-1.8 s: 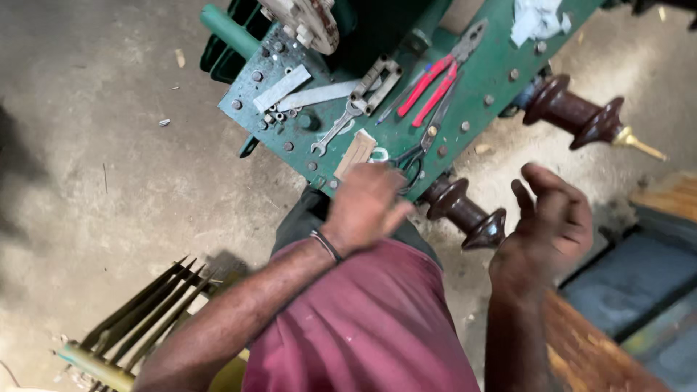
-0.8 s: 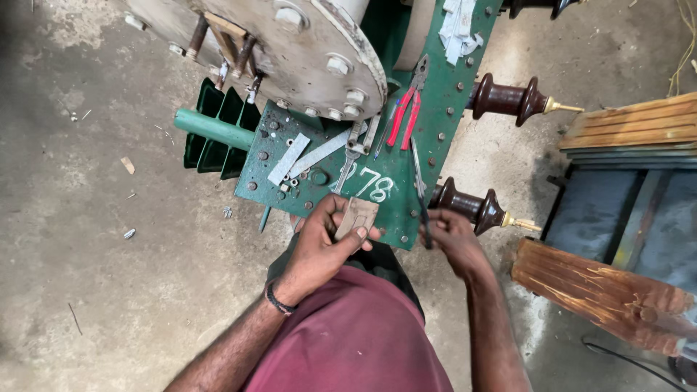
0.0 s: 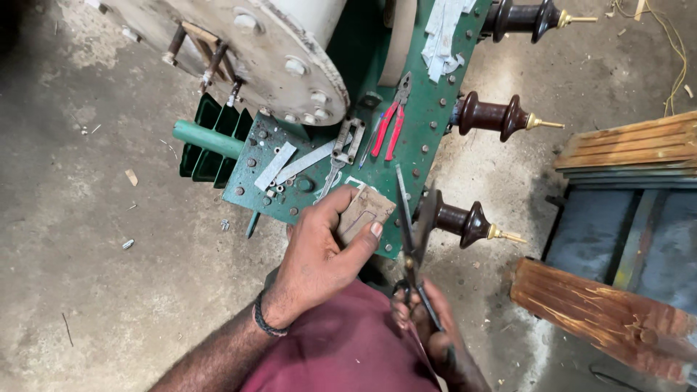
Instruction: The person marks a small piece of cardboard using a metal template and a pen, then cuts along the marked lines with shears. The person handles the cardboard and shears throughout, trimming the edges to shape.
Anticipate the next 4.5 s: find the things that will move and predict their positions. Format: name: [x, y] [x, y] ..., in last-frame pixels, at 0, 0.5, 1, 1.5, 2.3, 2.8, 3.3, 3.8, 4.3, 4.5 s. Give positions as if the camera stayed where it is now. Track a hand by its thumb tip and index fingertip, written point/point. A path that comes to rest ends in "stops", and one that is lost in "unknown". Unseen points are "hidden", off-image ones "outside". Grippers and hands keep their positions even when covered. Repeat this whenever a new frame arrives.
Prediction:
small marked cardboard piece: [365, 215] [393, 234] [402, 235] [413, 230] [390, 208] [404, 216] [388, 187] [391, 192] stops
large black-handled shears: [411, 261] [418, 268] [424, 264] [427, 260] [496, 222] [506, 187] [457, 221] [444, 254] [435, 255] [432, 254]
left hand: [378, 225]/[372, 211] [402, 243]/[383, 246] [410, 247]/[394, 246] [421, 242]/[402, 239] [392, 235]/[386, 206] [402, 211]/[369, 155] [410, 210]/[408, 208] [417, 217]/[414, 217] stops
right hand: [441, 321]/[409, 299] [449, 361]/[411, 302] [450, 360]/[420, 301] [422, 340]/[427, 302] [456, 282]/[453, 264] [437, 237]/[449, 229] [450, 271]/[436, 260] [475, 344]/[429, 294] [442, 344]/[429, 297] [426, 334]/[432, 297]

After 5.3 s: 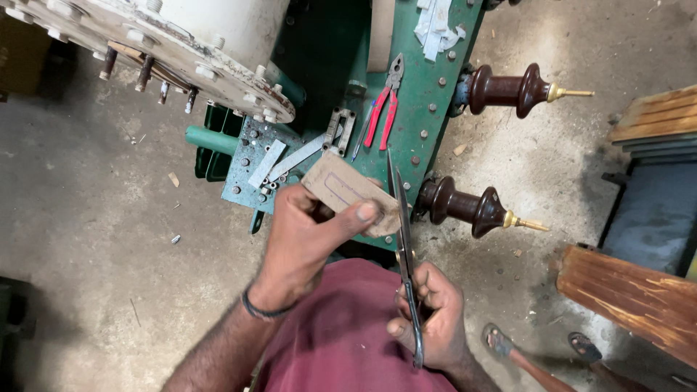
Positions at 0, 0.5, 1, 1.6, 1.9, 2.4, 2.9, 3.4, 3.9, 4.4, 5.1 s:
small marked cardboard piece: [350, 193] [357, 203] [364, 198] [342, 216] [339, 221] [355, 237] [358, 241] [373, 232] [353, 221] [318, 221] [321, 220]
large black-handled shears: [405, 256] [414, 258] [415, 254] [407, 243] [394, 259] [394, 266] [396, 267] [403, 257] [424, 242] [400, 263] [400, 265]
left hand: [372, 210]/[376, 201] [390, 220]/[392, 209] [393, 216]/[397, 209] [358, 221]/[364, 210] [358, 227]/[362, 224] [372, 247]/[370, 234] [378, 253]/[372, 249] [389, 247]/[382, 246] [363, 229]/[358, 219] [332, 237]/[318, 219] [352, 232]/[343, 220]
right hand: [391, 330]/[412, 301] [403, 352]/[424, 303] [393, 323]/[420, 300] [424, 325]/[412, 280] [420, 351]/[403, 295] [410, 371]/[402, 304] [388, 369]/[405, 308] [393, 341]/[403, 311] [442, 327]/[416, 289] [425, 351]/[409, 304] [422, 360]/[404, 306]

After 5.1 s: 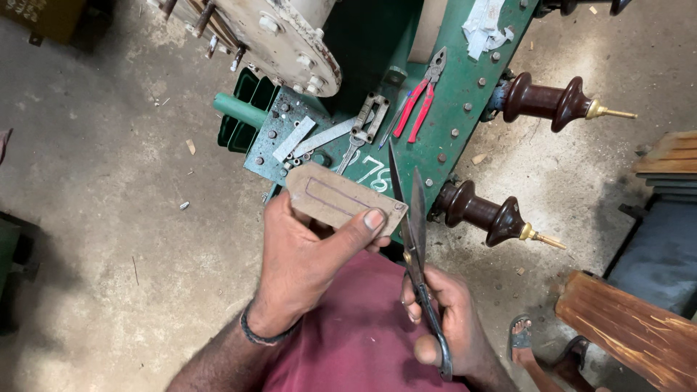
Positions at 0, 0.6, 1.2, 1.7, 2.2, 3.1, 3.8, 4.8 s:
small marked cardboard piece: [344, 200] [342, 200] [350, 200] [352, 188] [353, 180] [359, 182] [356, 194] [425, 253]
large black-handled shears: [414, 259] [403, 260] [411, 253] [409, 253] [512, 223] [456, 231] [451, 266] [461, 199]
left hand: [373, 216]/[366, 204] [375, 218]/[370, 206] [387, 220]/[383, 203] [385, 210]/[383, 197] [378, 205]/[377, 181] [348, 197]/[368, 179] [357, 207]/[357, 197] [449, 283]/[408, 218]
right hand: [427, 354]/[411, 302] [412, 360]/[390, 276] [392, 349]/[419, 308] [392, 340]/[420, 310] [501, 305]/[470, 282] [473, 301]/[445, 276] [497, 336]/[470, 312] [441, 275]/[439, 236]

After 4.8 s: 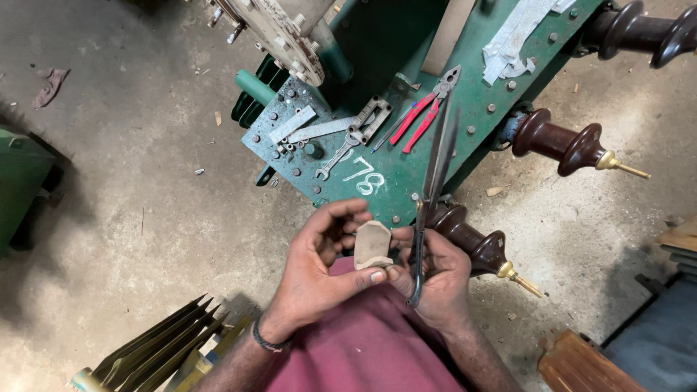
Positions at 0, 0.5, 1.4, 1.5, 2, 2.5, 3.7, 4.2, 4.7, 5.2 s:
small marked cardboard piece: [372, 245] [382, 250] [352, 188] [353, 189] [351, 196] [356, 194] [354, 204] [357, 211] [352, 200] [333, 175]
large black-handled shears: [426, 205] [442, 198] [389, 251] [386, 251] [386, 248] [392, 251] [394, 252] [393, 258] [386, 246] [381, 247]
left hand: [380, 275]/[363, 205] [384, 278]/[375, 236] [354, 190]/[352, 180] [354, 191]/[352, 179] [353, 197]/[350, 186] [365, 209]/[352, 214] [357, 211]/[353, 225] [364, 226]/[345, 236] [354, 204]/[353, 212] [330, 190]/[320, 178]
right hand: [384, 271]/[397, 235] [397, 262]/[408, 232] [400, 332]/[392, 297] [393, 332]/[391, 298] [384, 332]/[396, 303] [380, 325]/[395, 310] [383, 328]/[400, 311] [387, 342]/[402, 310] [381, 322]/[396, 305] [393, 328]/[383, 289]

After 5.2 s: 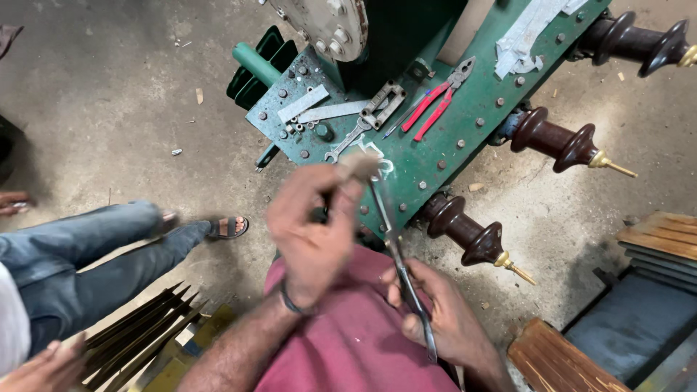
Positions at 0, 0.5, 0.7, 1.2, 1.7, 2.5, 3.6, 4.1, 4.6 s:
small marked cardboard piece: [358, 167] [338, 136] [344, 142] [341, 137] [341, 135] [362, 164] [382, 179] [382, 195] [380, 188]
large black-handled shears: [393, 242] [407, 264] [407, 269] [400, 262] [401, 261] [402, 256] [402, 247] stops
left hand: [354, 182]/[344, 169] [333, 155]/[325, 149] [339, 159]/[326, 154] [336, 154]/[326, 150] [337, 153]/[327, 151] [358, 173]/[349, 169] [377, 186]/[366, 194] [383, 204]/[365, 213] [380, 193]/[363, 217]
right hand: [411, 323]/[389, 283] [453, 361]/[415, 316] [454, 358]/[414, 320] [443, 363]/[411, 315] [441, 365]/[409, 314] [428, 355]/[406, 308] [411, 340]/[405, 307] [406, 343]/[399, 302] [395, 336]/[400, 308]

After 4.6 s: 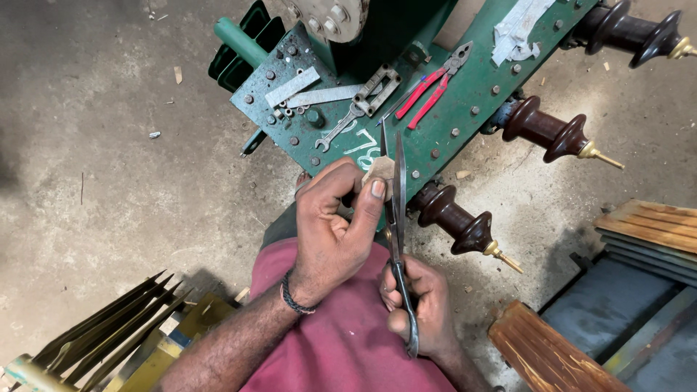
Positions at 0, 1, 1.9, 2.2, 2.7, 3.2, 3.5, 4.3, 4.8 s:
small marked cardboard piece: [380, 174] [381, 181] [379, 179] [379, 182] [365, 180] [359, 174] [359, 171] [345, 165] [339, 179]
large black-handled shears: [394, 233] [395, 237] [398, 234] [396, 240] [388, 240] [376, 228] [375, 230] [376, 232] [371, 237]
left hand: [380, 180]/[360, 204] [354, 178]/[403, 167] [356, 176]/[409, 187] [360, 175]/[408, 187] [346, 170]/[359, 207] [341, 166]/[390, 179] [343, 156]/[389, 189] [335, 175]/[351, 184] [333, 181]/[338, 191]
right hand: [392, 326]/[393, 295] [394, 321]/[391, 302] [401, 326]/[397, 301] [402, 324]/[398, 306] [440, 329]/[388, 306] [381, 321]/[373, 291] [374, 315]/[371, 294] [413, 314]/[378, 297] [431, 311]/[379, 299]

